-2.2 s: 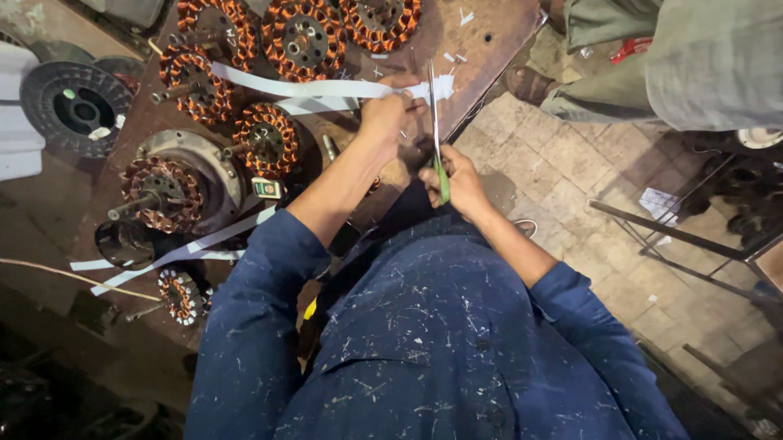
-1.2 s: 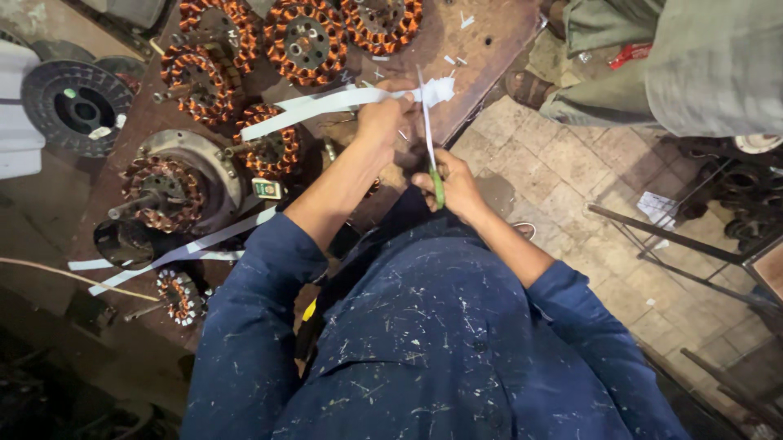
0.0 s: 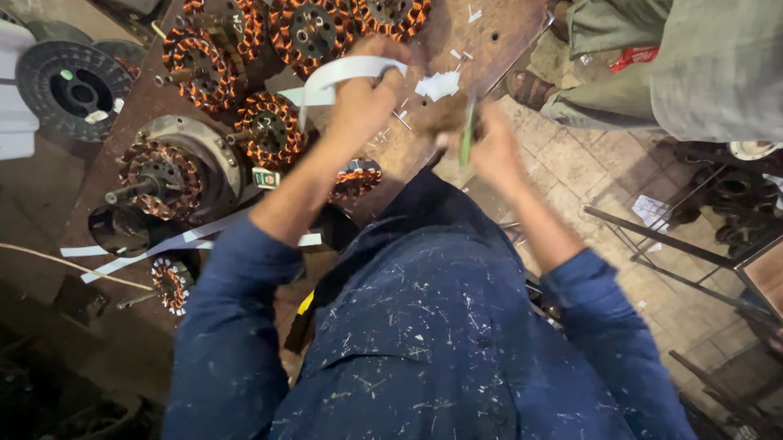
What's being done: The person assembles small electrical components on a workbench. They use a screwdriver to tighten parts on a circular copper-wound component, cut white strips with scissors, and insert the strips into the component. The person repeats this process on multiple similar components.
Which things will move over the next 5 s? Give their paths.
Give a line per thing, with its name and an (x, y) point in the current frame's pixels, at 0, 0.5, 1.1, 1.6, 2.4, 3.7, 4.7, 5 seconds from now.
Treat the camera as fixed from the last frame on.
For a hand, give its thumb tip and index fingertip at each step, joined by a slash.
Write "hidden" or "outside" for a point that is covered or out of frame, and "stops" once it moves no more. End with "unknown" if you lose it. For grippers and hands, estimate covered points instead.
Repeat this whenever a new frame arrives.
green-handled scissors: (467, 128) (512, 4) stops
long white paper strip: (343, 70) (261, 57) (246, 36) stops
bunch of small white paper pieces: (438, 86) (427, 89) (424, 88) (435, 88) (425, 85) (432, 79) (399, 81) (380, 90)
left hand: (392, 73)/(402, 55) (272, 122)/(265, 123) (388, 109)/(381, 85) (423, 97)/(427, 83) (382, 79)/(383, 70) (423, 81)/(426, 69) (383, 77)/(390, 77) (368, 77)/(392, 78)
right hand: (440, 138)/(458, 110) (432, 103)/(443, 69) (435, 89)/(438, 84) (446, 91)/(443, 75) (433, 92)/(438, 76) (447, 77)/(444, 63) (408, 105)/(412, 85) (393, 116)/(399, 94)

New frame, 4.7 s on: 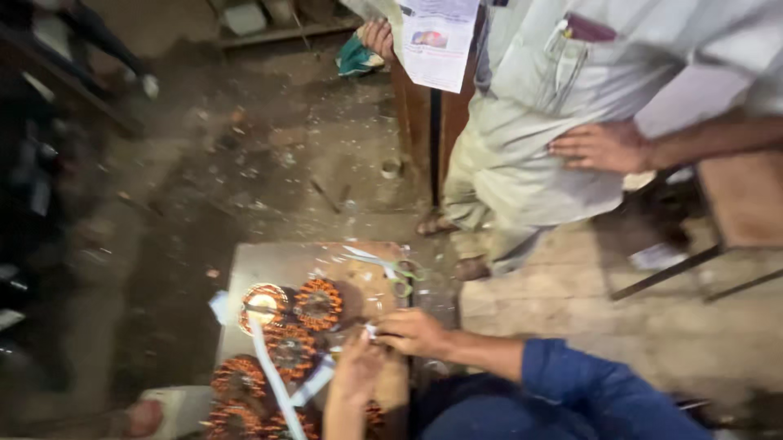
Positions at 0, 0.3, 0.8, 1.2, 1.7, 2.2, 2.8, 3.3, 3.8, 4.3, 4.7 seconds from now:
small copper-wound stator with shaft: (306, 424) (306, 424) (306, 424) (306, 424) (306, 424) (306, 424) (306, 424) (306, 424) (306, 424) (331, 408) (334, 395)
bunch of small white paper pieces: (371, 331) (360, 344) (365, 343) (367, 342) (373, 350) (376, 353) (384, 343) (383, 344) (391, 353) (403, 299) (392, 311)
left hand: (363, 335)/(368, 331) (352, 342)/(367, 332) (353, 344)/(364, 338) (359, 346)/(361, 340) (363, 358)/(365, 348) (370, 360)/(371, 352) (388, 344)/(387, 337) (389, 354)/(386, 348) (389, 352)/(389, 350) (389, 412)/(360, 396) (388, 385)/(377, 377)
right hand: (381, 341)/(375, 329) (371, 354)/(365, 341) (371, 353)/(368, 342) (377, 344)/(373, 333) (375, 341)/(373, 345) (378, 350)/(374, 348) (402, 331)/(396, 327) (401, 343)/(395, 337) (403, 350)/(400, 343) (410, 293)/(407, 286) (405, 287)/(402, 285)

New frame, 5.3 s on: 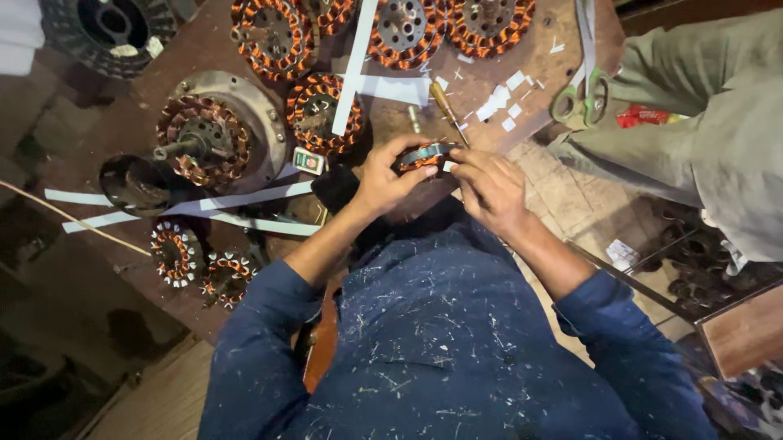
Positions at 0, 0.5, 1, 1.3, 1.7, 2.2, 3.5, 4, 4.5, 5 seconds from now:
small copper-wound stator with shaft: (425, 158) (441, 156) (446, 153) (448, 146) (487, 142) (507, 148) (466, 153) (468, 157) (500, 166) (506, 181)
yellow-handled screwdriver: (447, 109) (445, 111) (498, 136) (479, 157) (473, 115) stops
left hand: (435, 170)/(430, 139) (434, 174)/(429, 148) (446, 162)/(440, 144) (439, 164)/(440, 140) (446, 162)/(448, 134) (453, 166)/(456, 139) (449, 169)/(452, 149) (448, 171)/(450, 149) (451, 170)/(453, 148) (459, 203)/(456, 179)
right hand: (458, 172)/(457, 169) (456, 136)/(469, 125) (472, 144)/(493, 116) (462, 154)/(475, 141) (506, 116)/(511, 102) (520, 93)/(528, 89) (477, 178)/(473, 165) (473, 179)/(463, 163) (474, 178)/(466, 163) (466, 201)/(476, 181)

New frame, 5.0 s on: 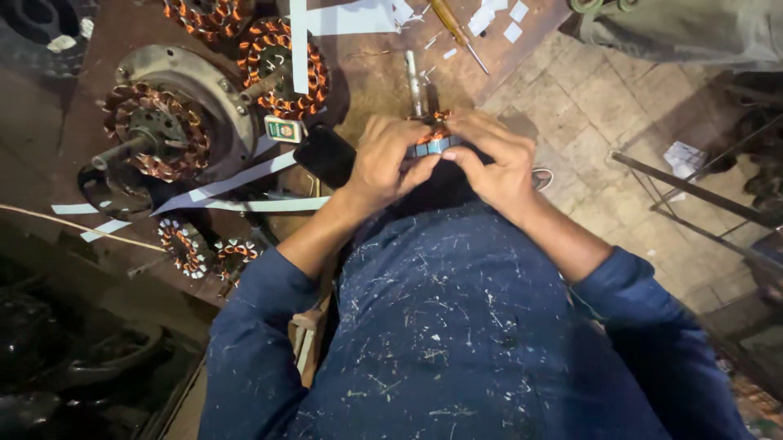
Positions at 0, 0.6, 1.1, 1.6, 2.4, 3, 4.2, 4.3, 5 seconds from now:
small copper-wound stator with shaft: (429, 142) (420, 102) (411, 102) (413, 104) (398, 98) (408, 89) (416, 104) (419, 100) (416, 87)
yellow-handled screwdriver: (455, 31) (441, 28) (464, 55) (479, 85) (430, 28) stops
left hand: (437, 152)/(424, 126) (422, 117)/(414, 77) (425, 114)/(408, 88) (425, 117)/(415, 80) (398, 115)/(395, 81) (415, 95)/(414, 62) (442, 100)/(438, 95) (443, 101)/(441, 96) (420, 102)/(417, 65)
right hand: (447, 147)/(454, 121) (453, 57)/(463, 47) (440, 84)/(460, 51) (451, 99)/(468, 85) (464, 51)/(477, 32) outside (458, 94)/(450, 84) (456, 87)/(448, 82) (462, 110)/(456, 96)

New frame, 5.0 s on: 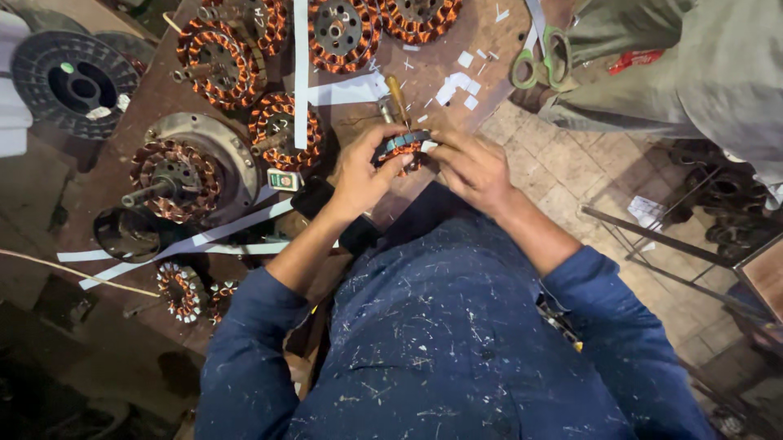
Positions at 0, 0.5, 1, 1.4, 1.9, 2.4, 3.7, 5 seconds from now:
small copper-wound stator with shaft: (401, 148) (407, 153) (376, 142) (352, 128) (391, 95) (409, 164) (405, 143) (407, 152)
yellow-handled screwdriver: (398, 98) (398, 98) (398, 98) (398, 98) (398, 98) (398, 98) (423, 109) (484, 73)
left hand: (405, 159)/(401, 132) (412, 158)/(409, 138) (388, 149)/(386, 130) (362, 131)/(359, 110) (403, 105)/(407, 74) (416, 173)/(403, 154) (414, 150)/(398, 127) (411, 157)/(405, 130)
right hand: (440, 164)/(433, 152) (439, 165)/(427, 152) (408, 175)/(399, 152) (392, 149)/(371, 133) (424, 101)/(426, 96) (426, 165)/(420, 145) (426, 118)/(446, 83) (467, 90)/(484, 71)

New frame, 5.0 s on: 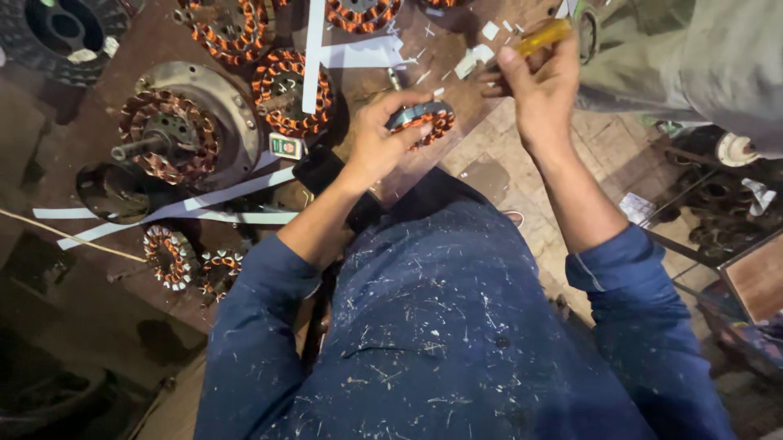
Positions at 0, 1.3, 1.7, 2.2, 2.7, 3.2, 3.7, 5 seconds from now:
yellow-handled screwdriver: (532, 43) (402, 72) stops
small white paper piece: hidden (469, 64) (436, 126) (430, 142) (433, 136) (430, 130) (436, 137) (446, 117)
left hand: (426, 128)/(423, 98) (422, 134)/(417, 102) (424, 137)/(424, 104) (422, 142)/(421, 112) stops
right hand: (499, 62)/(519, 44) (480, 65)/(486, 61) (448, 134)/(442, 124) (443, 147)/(439, 143) (446, 147)/(442, 137) (447, 136)/(441, 127) (443, 131)/(444, 131) (456, 120)/(457, 112)

